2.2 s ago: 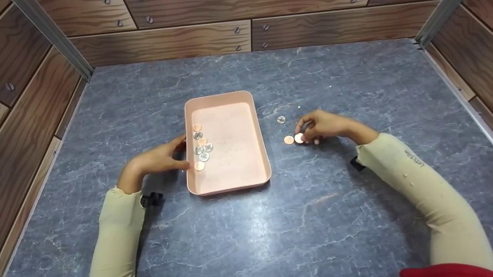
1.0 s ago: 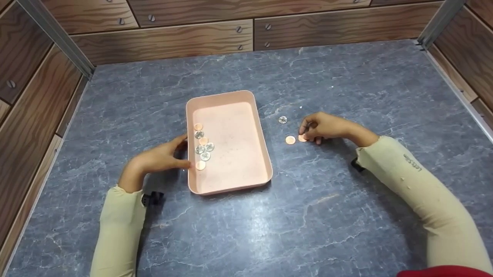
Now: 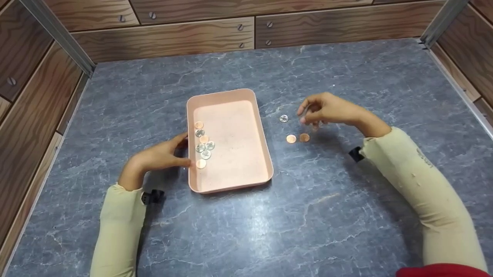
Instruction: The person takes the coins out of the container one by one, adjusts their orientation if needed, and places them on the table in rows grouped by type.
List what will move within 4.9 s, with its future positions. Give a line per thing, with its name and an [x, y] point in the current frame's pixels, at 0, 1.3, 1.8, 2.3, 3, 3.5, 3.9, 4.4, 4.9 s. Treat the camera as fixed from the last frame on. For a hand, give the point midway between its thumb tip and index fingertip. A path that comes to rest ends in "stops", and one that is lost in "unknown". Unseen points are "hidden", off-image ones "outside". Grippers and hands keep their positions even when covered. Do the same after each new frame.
right hand: [305, 123] [237, 123] [220, 124] [217, 135] [219, 146] [220, 149] stops

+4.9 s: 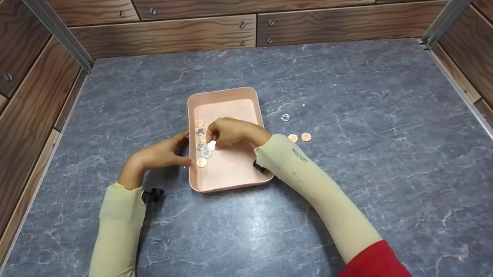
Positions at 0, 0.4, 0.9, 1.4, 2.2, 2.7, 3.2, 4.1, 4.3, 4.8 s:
silver coin: [211, 145] [211, 144] [211, 144] [210, 145] [214, 124] [238, 118] [272, 110] [304, 116] stops
right hand: [223, 149] [223, 149] [222, 149] [220, 148] [224, 129] [245, 122] [279, 115] [310, 121] stops

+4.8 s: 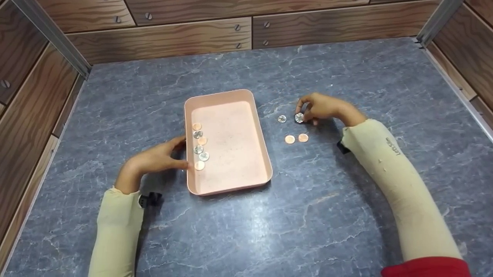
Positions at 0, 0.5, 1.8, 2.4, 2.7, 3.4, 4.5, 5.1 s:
right hand: [307, 123] [303, 122] [303, 122] [298, 113] [289, 111] [250, 125] [213, 144] [212, 159]

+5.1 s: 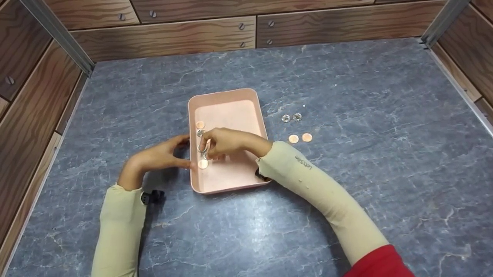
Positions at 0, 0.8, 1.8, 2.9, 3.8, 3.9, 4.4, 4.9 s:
copper coin: [203, 164] [203, 164] [205, 165] [208, 164] [205, 157] [205, 154] [212, 145] [236, 141]
right hand: [216, 158] [214, 166] [216, 168] [219, 167] [217, 159] [216, 155] [219, 149] [243, 145]

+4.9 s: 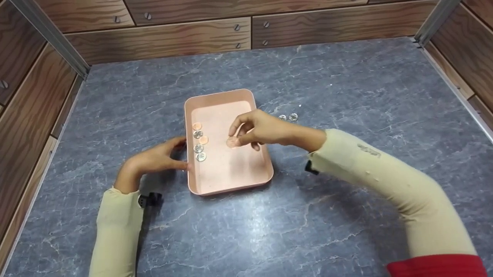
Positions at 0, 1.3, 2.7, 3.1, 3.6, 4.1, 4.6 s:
copper coin: [233, 142] [304, 124] [316, 133] stops
right hand: [239, 145] [309, 128] [321, 138] [321, 138] [320, 138] [321, 139] [324, 126]

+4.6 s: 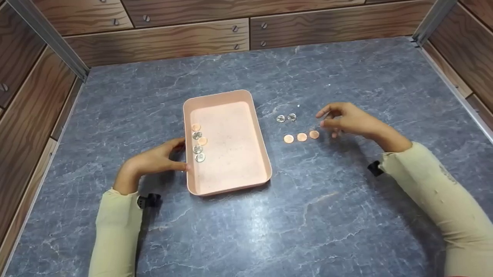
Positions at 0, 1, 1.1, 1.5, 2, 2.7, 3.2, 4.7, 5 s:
right hand: [323, 126] [270, 113] [261, 114] [232, 123] [215, 133] [211, 150] [211, 156] [212, 160] [214, 160]

